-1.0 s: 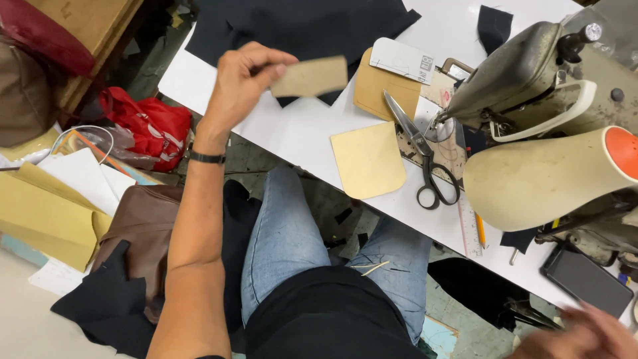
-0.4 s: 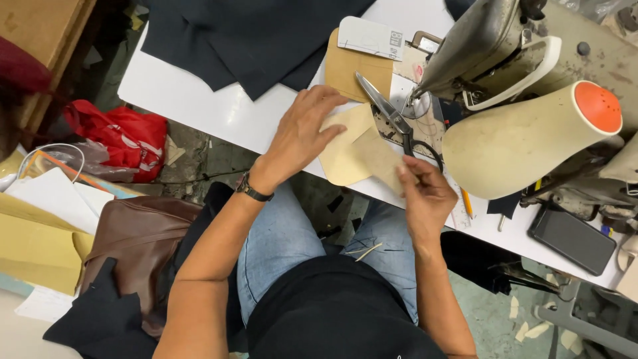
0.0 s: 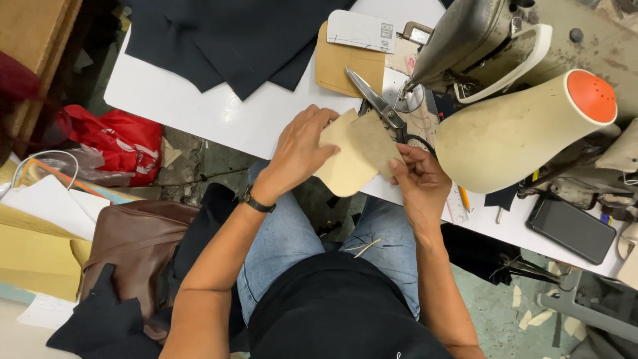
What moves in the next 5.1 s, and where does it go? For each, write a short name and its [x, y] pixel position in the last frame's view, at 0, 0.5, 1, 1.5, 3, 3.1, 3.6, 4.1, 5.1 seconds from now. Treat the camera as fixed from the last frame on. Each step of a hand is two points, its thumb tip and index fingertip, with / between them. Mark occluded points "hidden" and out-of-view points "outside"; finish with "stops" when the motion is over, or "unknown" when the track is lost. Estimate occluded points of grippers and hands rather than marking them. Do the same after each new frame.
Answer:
tan cardboard flap pattern with scalloped edge: [375, 143] [367, 149] [363, 158] [354, 154] [351, 157] stops
cream rounded pocket pattern card: [346, 158] [339, 180] [355, 184] [354, 183] [346, 182] stops
left hand: [333, 150]/[336, 116] [335, 159]/[345, 113] [322, 147]/[336, 131] [318, 153]/[322, 130] [320, 150]/[324, 131] [320, 150]/[324, 131] [319, 151]/[323, 132] [319, 151]/[320, 131] [323, 155]/[324, 128]
right hand: [390, 159]/[399, 146] [388, 148]/[398, 139] [377, 153]/[399, 134] [379, 153]/[394, 135] [377, 153]/[391, 138] [378, 153]/[388, 140] [384, 151]/[383, 144] [384, 149]/[385, 141] [384, 147]/[386, 139]

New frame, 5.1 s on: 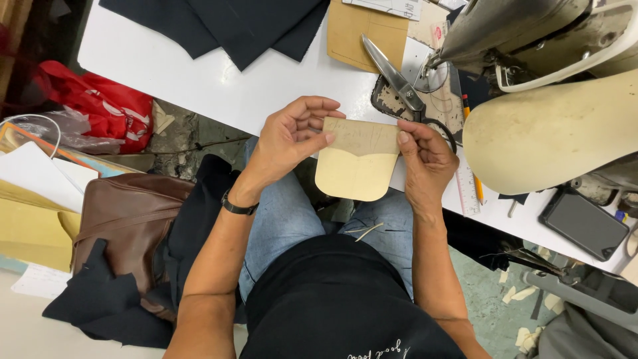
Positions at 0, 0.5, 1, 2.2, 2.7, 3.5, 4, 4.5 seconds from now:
left hand: [335, 137]/[337, 105] [335, 140]/[338, 109] [335, 139]/[340, 115] [344, 118]/[352, 105] [344, 124]/[353, 106] [342, 128]/[353, 111] [344, 129]/[355, 114] outside
right hand: [402, 130]/[405, 121] [403, 129]/[407, 120] [402, 130]/[407, 117] [524, 156]/[542, 153] [515, 158]/[536, 160] [480, 162]/[520, 138] [478, 164]/[519, 145] [480, 160]/[517, 147]

